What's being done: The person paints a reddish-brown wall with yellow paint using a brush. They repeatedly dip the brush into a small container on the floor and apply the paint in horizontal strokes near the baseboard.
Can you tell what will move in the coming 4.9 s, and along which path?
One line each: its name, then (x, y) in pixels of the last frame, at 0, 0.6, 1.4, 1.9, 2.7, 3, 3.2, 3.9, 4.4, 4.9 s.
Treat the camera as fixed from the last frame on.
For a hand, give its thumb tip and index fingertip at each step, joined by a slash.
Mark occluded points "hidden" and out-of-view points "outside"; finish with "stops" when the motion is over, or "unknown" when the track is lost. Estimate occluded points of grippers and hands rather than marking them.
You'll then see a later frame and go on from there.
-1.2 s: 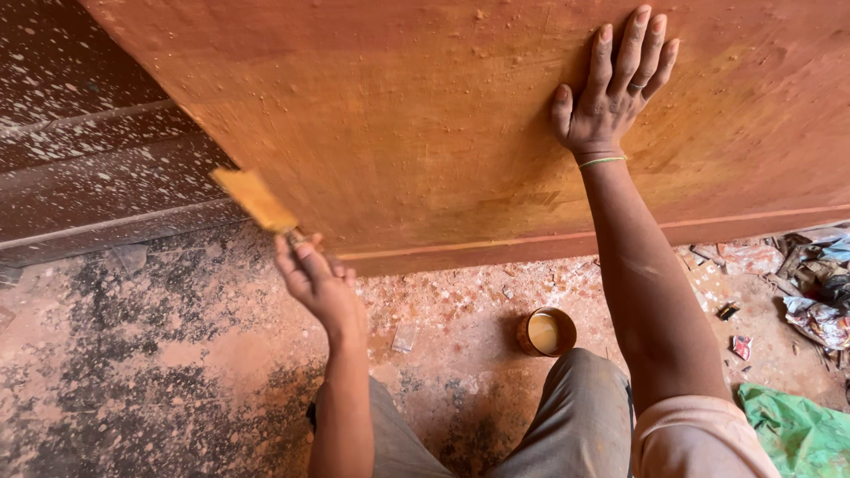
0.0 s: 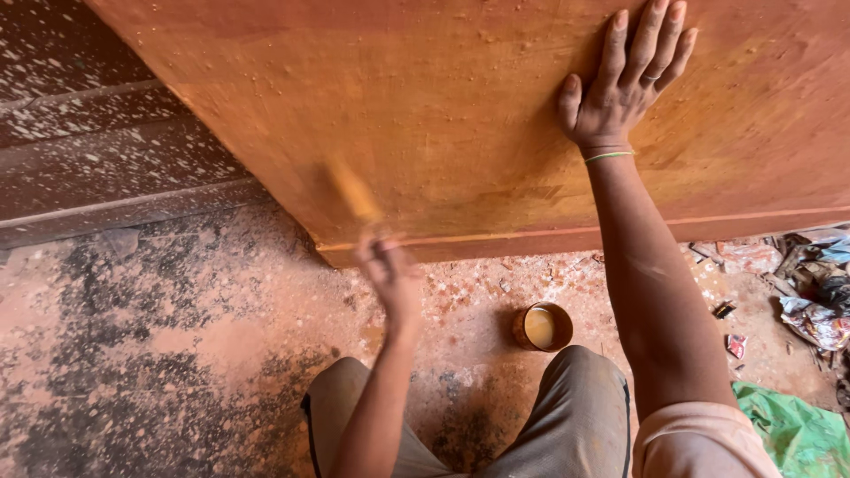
flat paintbrush with yellow paint: (365, 212) (390, 212) (439, 229) (319, 246) (389, 244) (415, 237) (478, 237) (577, 228) (440, 239) (548, 224)
left hand: (391, 242)/(375, 222) (399, 246)/(396, 227) (433, 273)/(435, 255) (337, 268)/(329, 257) (398, 279)/(392, 263) (426, 276)/(419, 259) (483, 271)/(477, 256) (398, 230)/(354, 198) (376, 229)/(349, 194) (382, 224)/(346, 187)
right hand: (575, 73)/(622, 14) (573, 72)/(618, 13) (574, 71)/(617, 12) (573, 71)/(617, 12) (576, 82)/(606, 29) (501, 232)/(494, 210) (488, 265)/(480, 248) (552, 257)/(564, 245) (439, 274)/(438, 258) (524, 245)/(541, 236)

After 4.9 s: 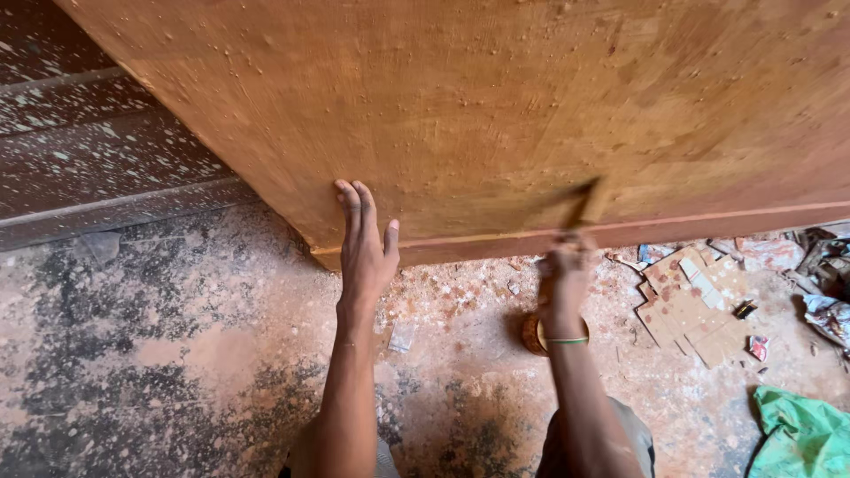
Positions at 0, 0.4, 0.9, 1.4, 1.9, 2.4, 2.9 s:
flat paintbrush with yellow paint: (575, 220) (428, 244) (636, 204) (431, 249) (456, 220) (425, 261) (477, 211)
right hand: (548, 243)/(567, 233) (440, 286)/(436, 259) (598, 238)/(634, 216) (434, 293)/(430, 263) (463, 271)/(465, 231) (424, 287)/(425, 261) (484, 259)/(491, 218)

